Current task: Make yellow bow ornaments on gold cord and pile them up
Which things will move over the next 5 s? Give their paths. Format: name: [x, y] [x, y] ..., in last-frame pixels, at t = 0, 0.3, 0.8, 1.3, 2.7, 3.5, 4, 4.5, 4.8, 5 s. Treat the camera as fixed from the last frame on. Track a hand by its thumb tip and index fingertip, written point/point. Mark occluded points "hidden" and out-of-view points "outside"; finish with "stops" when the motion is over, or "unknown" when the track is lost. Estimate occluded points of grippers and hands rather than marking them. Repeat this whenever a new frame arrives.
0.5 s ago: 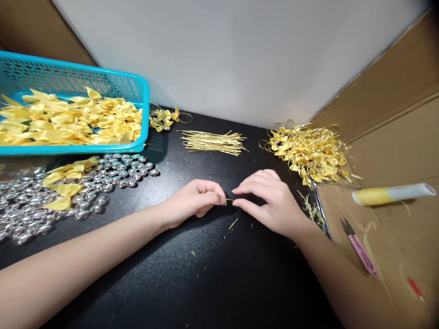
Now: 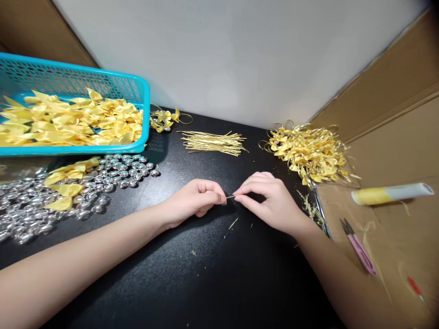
gold cord: [230, 196] [232, 195] [234, 195] [238, 195] [236, 202] [224, 214] [222, 213] stops
pink thread snips: [359, 249] [359, 249] [359, 249] [359, 249] [359, 249] [359, 249] [357, 240] [356, 236] [281, 220] [253, 206]
left hand: [225, 201]/[220, 205] [225, 200]/[220, 206] [225, 201]/[221, 205] [228, 203]/[221, 209] [229, 211]/[222, 216] [238, 210]/[231, 217] [231, 205]/[228, 213] stops
right hand: [236, 197]/[236, 200] [242, 194]/[243, 198] [249, 192]/[250, 197] [255, 189]/[258, 195] [247, 197]/[248, 204] [235, 206]/[235, 206] [346, 235]/[354, 235] [360, 238]/[353, 239] [287, 223]/[279, 231] [252, 209]/[243, 210]

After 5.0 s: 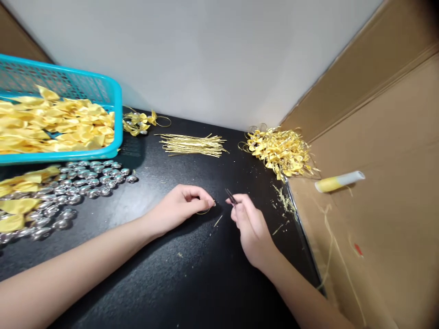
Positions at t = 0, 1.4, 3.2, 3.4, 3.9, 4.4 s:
gold cord: [204, 213] [207, 210] hidden hidden [162, 164] [175, 172]
pink thread snips: [234, 202] [277, 196] [320, 231] stops
right hand: [234, 205]/[226, 207] [279, 198]/[272, 196] [249, 226]/[258, 198] [232, 278]/[242, 227] [251, 268]/[251, 226] [276, 238]/[279, 217]

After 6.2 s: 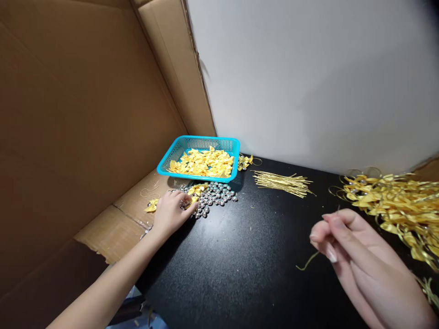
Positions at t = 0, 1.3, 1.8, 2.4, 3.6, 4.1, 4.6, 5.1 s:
gold cord: [310, 260] [285, 258] [287, 248] [285, 246] [283, 252] stops
yellow ribbon bow: [185, 204] [289, 209] [295, 207] [283, 213] [293, 212] stops
left hand: [197, 203]/[190, 204] [283, 206]/[279, 207] [275, 200]/[271, 213] [272, 219]/[269, 214] [283, 224]/[272, 221] [283, 225]/[272, 223] stops
right hand: [328, 216]/[326, 223] [280, 221]/[277, 216] [289, 226]/[279, 220] [288, 233]/[276, 224] [285, 231]/[297, 255] stops

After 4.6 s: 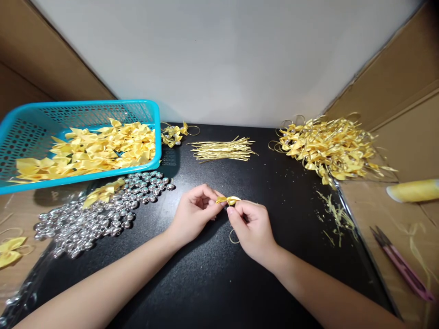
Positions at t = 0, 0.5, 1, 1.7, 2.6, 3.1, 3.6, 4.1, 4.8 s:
right hand: [231, 208]/[245, 227] [230, 210]/[243, 230] [230, 209]/[244, 230] [230, 210]/[244, 231] [230, 210]/[244, 230] [229, 212]/[242, 233] [228, 210]/[242, 231] [228, 210]/[233, 228] [241, 200]/[237, 191]

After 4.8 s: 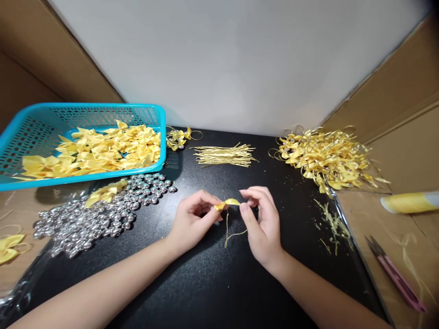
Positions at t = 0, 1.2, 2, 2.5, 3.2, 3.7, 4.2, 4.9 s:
gold cord: [228, 238] [231, 237] [250, 195] [265, 192] [244, 225] [242, 203] [244, 208] [243, 213]
yellow ribbon bow: [226, 204] [225, 207] [233, 212] [233, 207] [228, 198] stops
left hand: [224, 207]/[220, 207] [223, 209]/[225, 209] [235, 216]/[235, 214] [232, 216]/[239, 207] [229, 220]/[238, 199] unknown
right hand: [241, 205]/[238, 196] [230, 204]/[228, 206] [266, 179]/[265, 182] [305, 166]/[308, 164] [253, 195]/[254, 184] [248, 180]/[244, 174] [251, 194]/[253, 186] [252, 193]/[252, 188]

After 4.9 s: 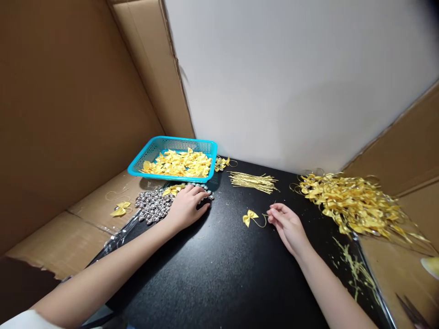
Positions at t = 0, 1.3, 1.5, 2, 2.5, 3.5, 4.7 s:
gold cord: [263, 225] [253, 226] [254, 225] [256, 224] [258, 222] [257, 216] [257, 216]
silver bell: hidden [252, 212] [252, 214] [252, 232] [252, 252] [255, 209] [254, 211]
left hand: [209, 203]/[211, 196] [260, 218]/[253, 215] [261, 221]/[254, 216] [259, 220]/[258, 216] [253, 274]/[260, 253] [255, 208]/[255, 207] [256, 207]/[258, 210]
right hand: [271, 208]/[272, 208] [256, 218]/[255, 220] [257, 218]/[255, 220] [258, 218]/[256, 219] [263, 212]/[263, 212] [260, 218]/[256, 219] [260, 216]/[256, 218]

